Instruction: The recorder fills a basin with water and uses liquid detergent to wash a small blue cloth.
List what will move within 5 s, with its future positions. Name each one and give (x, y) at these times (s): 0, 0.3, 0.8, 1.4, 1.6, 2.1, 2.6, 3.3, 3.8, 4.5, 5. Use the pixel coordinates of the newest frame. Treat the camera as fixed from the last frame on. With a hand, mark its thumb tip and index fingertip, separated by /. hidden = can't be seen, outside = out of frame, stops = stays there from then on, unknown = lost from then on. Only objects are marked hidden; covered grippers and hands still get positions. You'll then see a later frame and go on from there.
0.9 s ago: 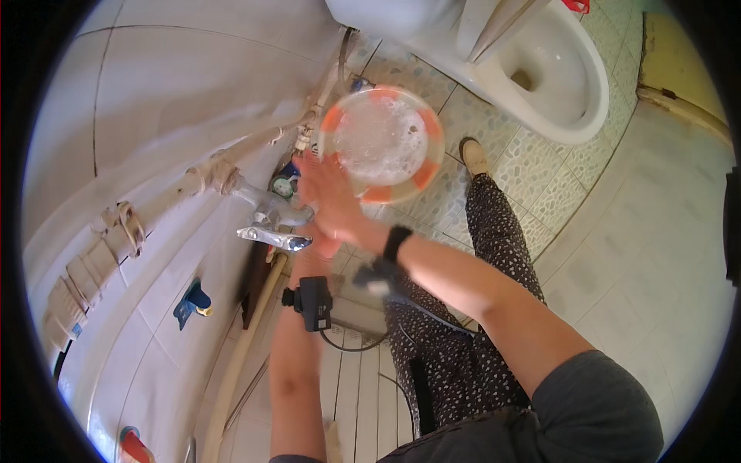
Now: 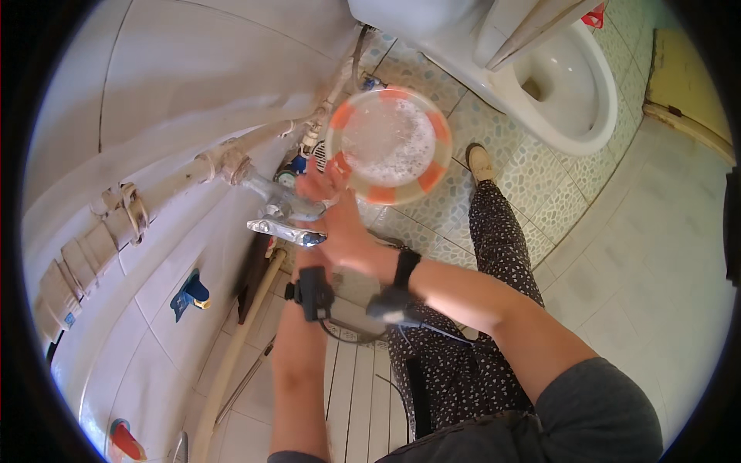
small blue cloth: hidden (320, 187) (340, 182) (338, 172) (338, 169) (327, 189) (327, 213) (327, 202) (326, 182) (337, 202) (342, 189)
left hand: (314, 192)/(330, 171) (314, 185)/(333, 166) (327, 171)/(341, 166) (342, 159)/(355, 151) (330, 170)/(340, 164) (290, 209)/(302, 200) (302, 237)/(304, 227) (325, 228)/(333, 215) (325, 191)/(330, 168) (327, 215)/(327, 199) (337, 224)/(337, 216)
right hand: (316, 190)/(314, 160) (326, 204)/(321, 169) (330, 190)/(333, 150) (349, 168)/(344, 164) (337, 173)/(336, 152) (334, 166)/(336, 174) (335, 181)/(332, 171) (320, 177)/(321, 185) (362, 212)/(352, 201) (339, 172)/(337, 157) (336, 171)/(325, 145)

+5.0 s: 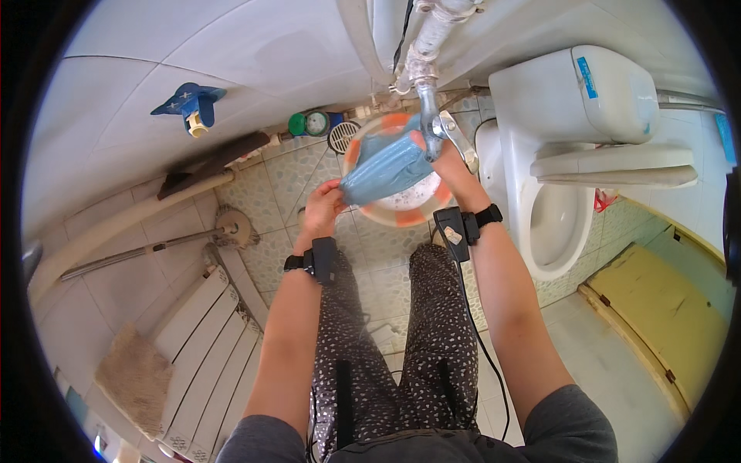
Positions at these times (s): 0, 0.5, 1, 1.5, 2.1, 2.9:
small blue cloth: (386, 164) (392, 142) (407, 161) (408, 156) (409, 150) (395, 141)
left hand: (339, 188)/(343, 181) (362, 150)/(373, 153) (392, 144)/(407, 141) (384, 152)/(396, 160) (397, 156)/(409, 156) (386, 143)/(395, 138)
right hand: (417, 149)/(417, 125) (398, 149)/(399, 137) (407, 151)/(406, 146) (378, 172)/(386, 151) (410, 145)/(415, 129) (407, 140)/(427, 120)

